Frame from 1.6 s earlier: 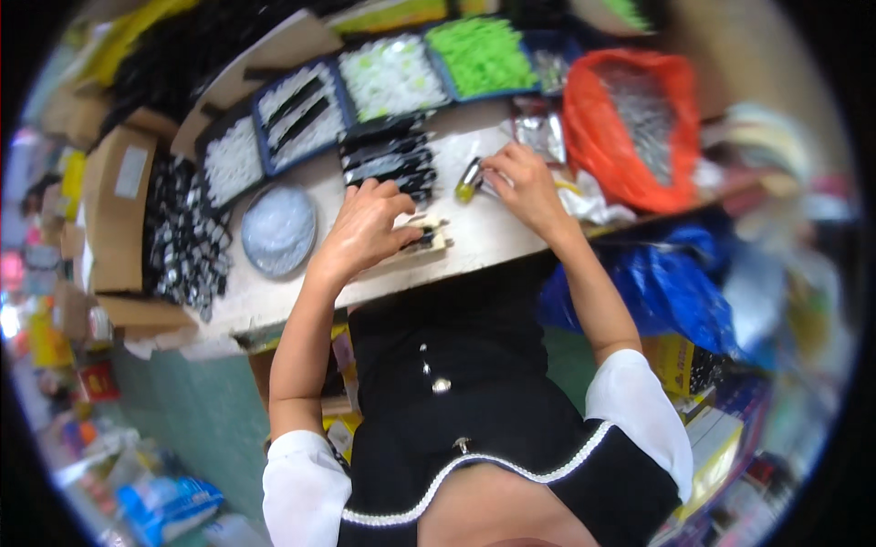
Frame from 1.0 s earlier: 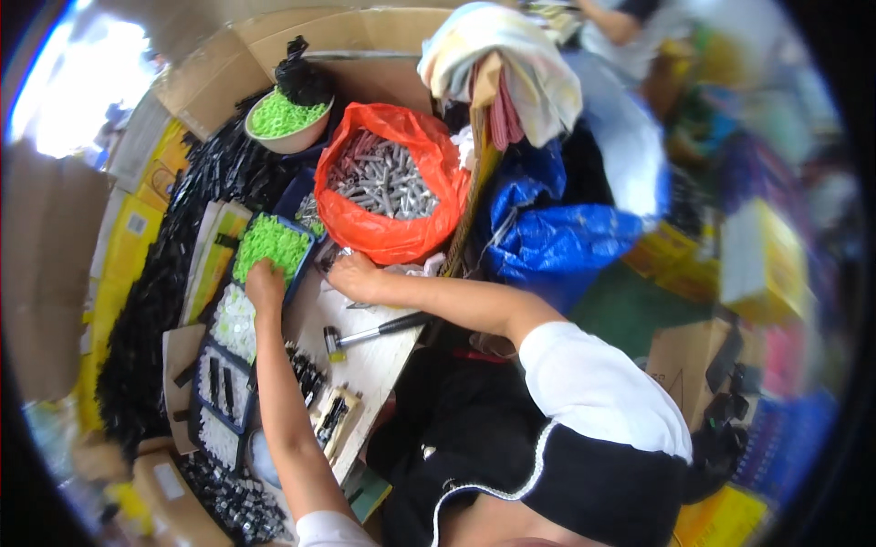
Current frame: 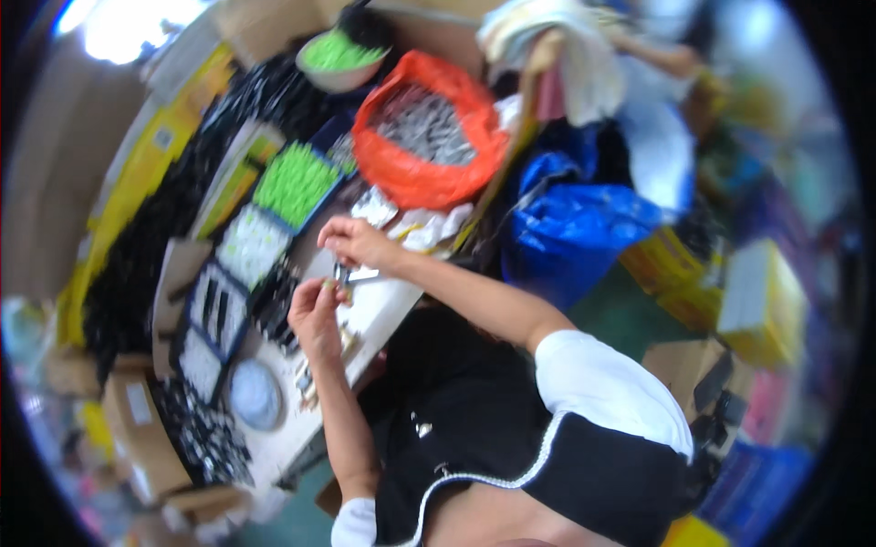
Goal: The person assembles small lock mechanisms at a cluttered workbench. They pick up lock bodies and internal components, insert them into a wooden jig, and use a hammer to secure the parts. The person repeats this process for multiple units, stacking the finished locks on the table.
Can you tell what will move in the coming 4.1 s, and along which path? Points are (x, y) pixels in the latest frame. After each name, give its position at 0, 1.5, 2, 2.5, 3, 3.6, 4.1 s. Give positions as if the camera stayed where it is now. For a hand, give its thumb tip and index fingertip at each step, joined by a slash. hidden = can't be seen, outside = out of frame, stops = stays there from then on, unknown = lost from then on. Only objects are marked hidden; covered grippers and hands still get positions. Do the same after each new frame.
small green plastic piece: (335, 287) (321, 350) (309, 354) (315, 363) stops
left hand: (326, 286)/(322, 279) (334, 349)/(324, 342) (322, 354)/(309, 347) (325, 364)/(319, 362) (325, 362)/(319, 359) (334, 358)/(328, 352) (210, 353)/(203, 342)
right hand: (323, 240)/(320, 244) (317, 333)/(313, 335) (327, 347)/(321, 340) (329, 351)/(326, 351) (328, 343)/(326, 341) (467, 108)/(462, 94) (455, 114)/(448, 100)

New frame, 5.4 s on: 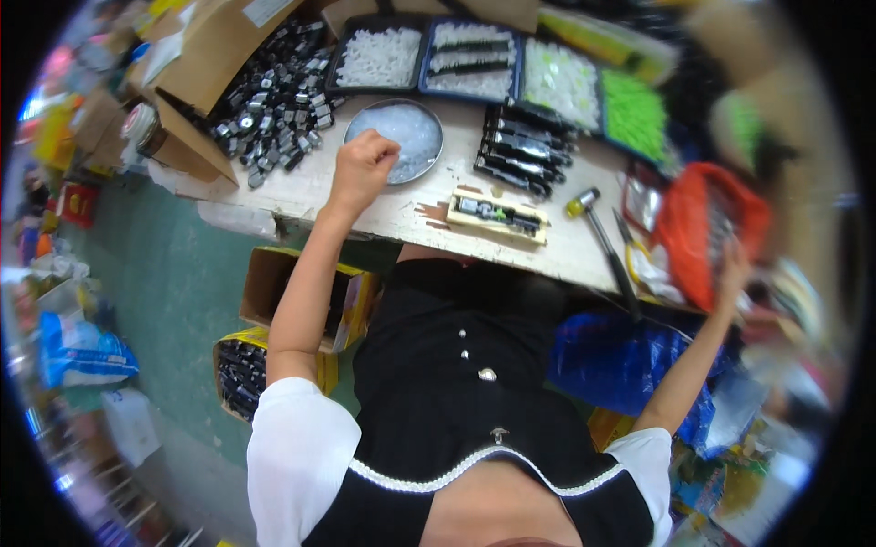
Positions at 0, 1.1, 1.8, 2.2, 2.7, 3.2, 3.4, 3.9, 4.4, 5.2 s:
silver metal lever: hidden (501, 203) (494, 209) (525, 218) (519, 216) (516, 215) (516, 216) (520, 218) stops
small white plastic piece: (394, 148) (444, 186) (474, 205) hidden hidden hidden hidden hidden hidden hidden
left hand: (392, 153)/(396, 146) (440, 192)/(441, 182) (465, 210)/(473, 202) (482, 219)/(489, 201) (489, 219)/(494, 198) (490, 220)/(492, 204) (489, 220)/(491, 213) (486, 222)/(486, 218) stops
right hand: (726, 243)/(730, 236) (509, 213)/(508, 195) (507, 219)/(506, 202) (544, 229)/(546, 216) (537, 226)/(539, 216) (532, 226)/(533, 216) (533, 226)/(533, 216) (537, 235)/(529, 227) (653, 36)/(649, 30) (638, 34)/(638, 6)

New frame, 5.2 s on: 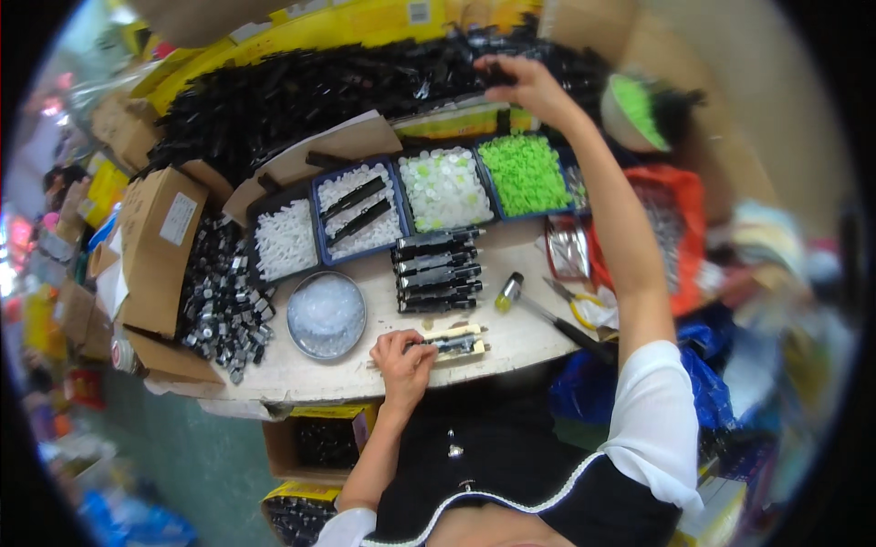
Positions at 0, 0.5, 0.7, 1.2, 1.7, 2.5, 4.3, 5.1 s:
small hammer with yellow tip and black handle: (553, 320) (553, 320) (553, 320) (553, 320) (553, 320) (553, 320) (473, 325) (488, 348)
black lock cover plate: (495, 74) (493, 141) (524, 133) (448, 358) (442, 353) (444, 355) (424, 359) (424, 359)
black lock casing half: (490, 77) (468, 144) (460, 174) stops
left hand: (434, 354)/(432, 352) (435, 351)/(433, 349) (436, 350)/(429, 339) (435, 357)/(435, 336) (415, 355)/(421, 337) (408, 357)/(425, 341) (409, 350)/(405, 303) (410, 358)/(396, 317)
right hand: (491, 98)/(479, 67) (487, 150)/(479, 135) (511, 135)/(507, 126) (466, 318)/(471, 317) (507, 317)/(508, 316) (533, 307)/(536, 301) (452, 324)/(451, 318) (467, 347)/(460, 337)

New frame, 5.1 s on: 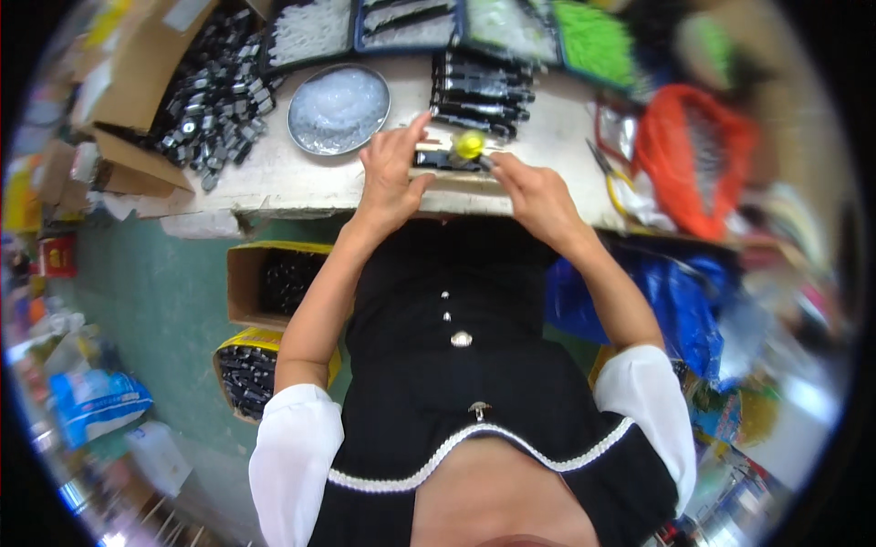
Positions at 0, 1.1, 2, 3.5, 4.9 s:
small hammer with yellow tip and black handle: (520, 185) (582, 190) stops
black lock body: (452, 161) (473, 66) (494, 60) stops
black lock cover plate: (452, 159) (464, 60) (494, 57) stops
black lock casing half: (409, 18) (409, 18) (523, 102) (446, 161) (466, 160)
small silver lock cylinder: hidden hidden (244, 159) (377, 162) (417, 161)
left hand: (426, 175)/(427, 116) (446, 78)/(445, 59) (245, 162)/(241, 153) (382, 173)/(378, 151) (421, 148)/(419, 145)
right hand: (500, 173)/(494, 161) (473, 15)/(465, 7) (534, 65)/(530, 58) (446, 174)/(439, 150) (464, 157)/(467, 150)

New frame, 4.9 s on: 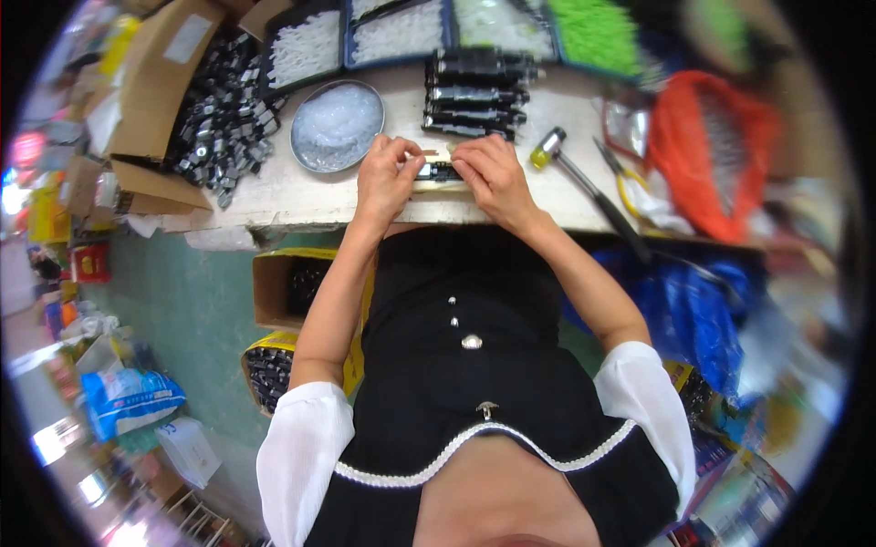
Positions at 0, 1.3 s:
left hand: (419, 160)/(417, 156) (404, 33)/(396, 33)
right hand: (460, 166)/(461, 159) (627, 123)/(628, 119)

